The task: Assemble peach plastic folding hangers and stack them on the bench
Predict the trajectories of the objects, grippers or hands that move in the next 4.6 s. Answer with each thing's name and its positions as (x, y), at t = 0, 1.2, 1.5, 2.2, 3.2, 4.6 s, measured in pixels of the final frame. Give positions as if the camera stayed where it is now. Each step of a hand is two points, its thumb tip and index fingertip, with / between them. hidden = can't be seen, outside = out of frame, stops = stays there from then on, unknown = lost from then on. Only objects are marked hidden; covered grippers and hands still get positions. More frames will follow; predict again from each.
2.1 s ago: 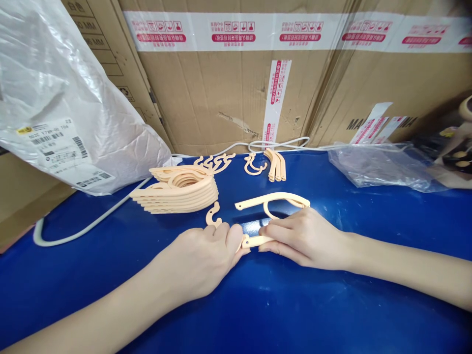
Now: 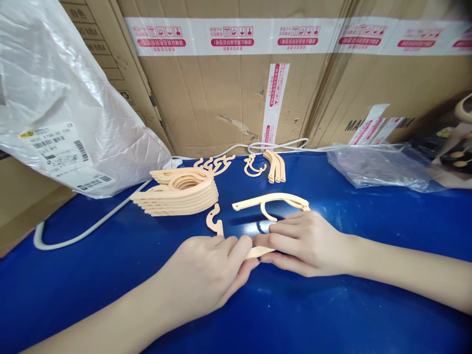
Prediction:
peach plastic folding hanger: (284, 216) (290, 241) (281, 235) (274, 237) (277, 254) (258, 245)
left hand: (256, 259)/(243, 264) (245, 284)/(245, 283) (246, 256)/(260, 243) (247, 262)/(260, 259) (245, 273)/(252, 268) (253, 263)/(252, 242)
right hand: (266, 260)/(253, 242) (271, 215)/(261, 216) (270, 212)/(270, 218) (268, 214)/(269, 219) (284, 241)/(273, 245) (267, 272)/(256, 243)

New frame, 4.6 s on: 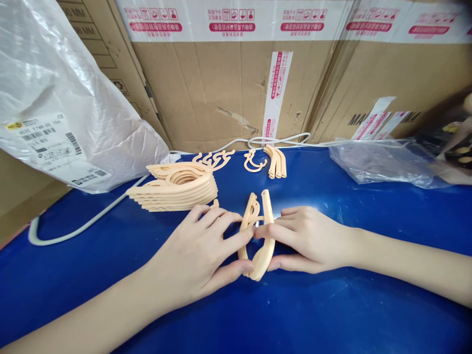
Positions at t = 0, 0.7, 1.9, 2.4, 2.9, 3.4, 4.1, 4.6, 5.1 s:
peach plastic folding hanger: (257, 241) (259, 235) (249, 229) (247, 222) (248, 220) stops
peach plastic hooked hanger clip: (215, 205) (215, 205) (215, 205) (215, 205) (215, 205) (205, 237) (232, 226) (279, 214) (295, 188)
left hand: (252, 260)/(251, 238) (249, 255)/(255, 219) (220, 242)/(226, 230) (219, 237)/(228, 230) (214, 238)/(225, 219) (191, 247)/(205, 227) (230, 244)/(227, 253) (262, 287)/(263, 268) (248, 254)/(245, 229)
right hand: (267, 269)/(255, 239) (276, 252)/(260, 237) (266, 249)/(257, 235) (264, 240)/(264, 233) (265, 236)/(264, 230) (265, 235)/(263, 230) (266, 237)/(264, 233) (288, 219)/(271, 221) (284, 186)/(284, 184)

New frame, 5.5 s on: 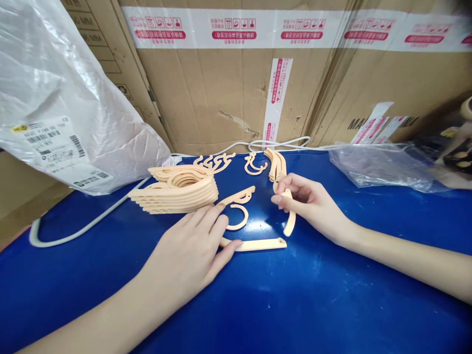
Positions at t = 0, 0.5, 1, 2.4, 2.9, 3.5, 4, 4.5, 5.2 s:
peach plastic hooked hanger clip: (288, 206) (295, 210) (286, 191) (277, 216) (278, 216) (280, 209) (277, 213) (277, 217) hidden
left hand: (237, 236)/(226, 226) (246, 257)/(250, 235) (246, 254)/(241, 245) (239, 241)/(236, 234) (238, 238)/(255, 223) (241, 240)/(254, 227) (242, 247)/(252, 233) stops
right hand: (275, 200)/(282, 197) (277, 206)/(298, 203) (288, 201)/(291, 195) (269, 226)/(269, 225) (269, 227)/(268, 224) (266, 221)/(268, 218) (269, 224)/(275, 223) (269, 226)/(282, 221) (269, 226)/(281, 220)

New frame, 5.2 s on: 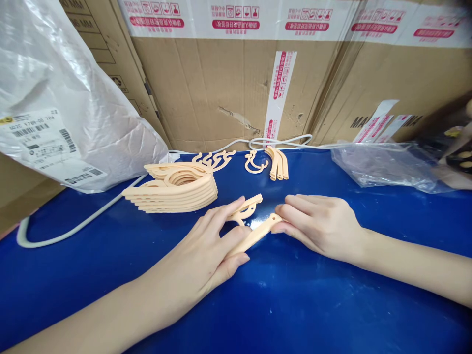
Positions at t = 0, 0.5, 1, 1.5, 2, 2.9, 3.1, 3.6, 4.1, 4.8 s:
peach plastic folding hanger: (240, 228) (241, 230) (241, 231) (243, 232) (244, 236) (237, 244) (238, 249) (237, 261) (245, 250) (257, 246)
peach plastic hooked hanger clip: hidden hidden (289, 225) (291, 225) (295, 236) (292, 224) (296, 231) (259, 268) (260, 249) (267, 244)
left hand: (245, 251)/(254, 239) (245, 253)/(253, 242) (246, 253)/(253, 243) (246, 254)/(256, 242) (247, 254)/(255, 245) (238, 239)/(243, 229) (238, 242)/(241, 230) (243, 240)/(245, 230) (231, 238)/(248, 231) (230, 237)/(254, 225)
right hand: (273, 228)/(285, 221) (275, 230)/(282, 217) (274, 230)/(282, 218) (273, 234)/(286, 225) (276, 258)/(293, 241) (271, 254)/(280, 248) (282, 256)/(290, 259) (302, 323)/(287, 322) (295, 255)/(268, 251) (285, 221)/(271, 220)

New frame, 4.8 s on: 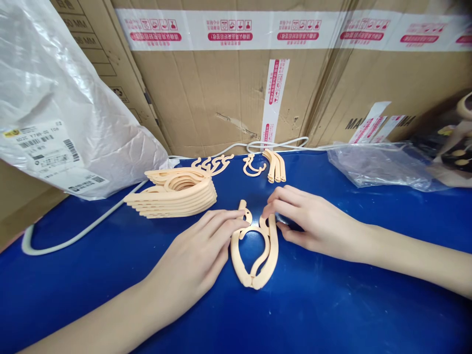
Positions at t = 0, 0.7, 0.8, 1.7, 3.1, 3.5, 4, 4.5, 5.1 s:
peach plastic folding hanger: (254, 248) (253, 253) (251, 241) (247, 236) (247, 244) (246, 243) (247, 244) (220, 193) (169, 174)
peach plastic hooked hanger clip: (263, 246) (238, 262) (236, 252) (230, 247) (229, 255) (228, 254) (229, 256) (190, 209) (151, 182)
left hand: (227, 239)/(251, 227) (250, 278)/(253, 218) (248, 264)/(246, 211) (248, 264)/(243, 206) (247, 266)/(247, 211) (248, 268)/(248, 213) (248, 270)/(248, 214) (219, 222)/(213, 153) (163, 181)/(161, 135)
right hand: (281, 222)/(267, 223) (270, 218)/(271, 224) (269, 221)/(280, 232) (269, 228)/(282, 237) (268, 239)/(280, 245) (267, 238)/(280, 243) (266, 239)/(278, 244) (273, 211)/(277, 214) (273, 219)/(274, 223)

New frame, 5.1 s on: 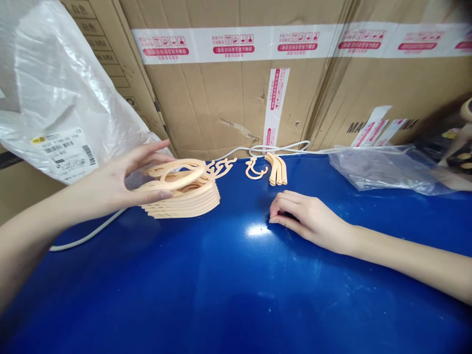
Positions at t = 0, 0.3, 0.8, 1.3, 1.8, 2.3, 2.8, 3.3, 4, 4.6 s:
left hand: (172, 184)/(170, 141) (179, 190)/(179, 146) (181, 192)/(182, 150) (181, 196)/(183, 152) (181, 196)/(183, 153) (183, 198)/(184, 154) (147, 163)/(156, 151) unknown
right hand: (273, 220)/(274, 224) (271, 222)/(263, 214) stops

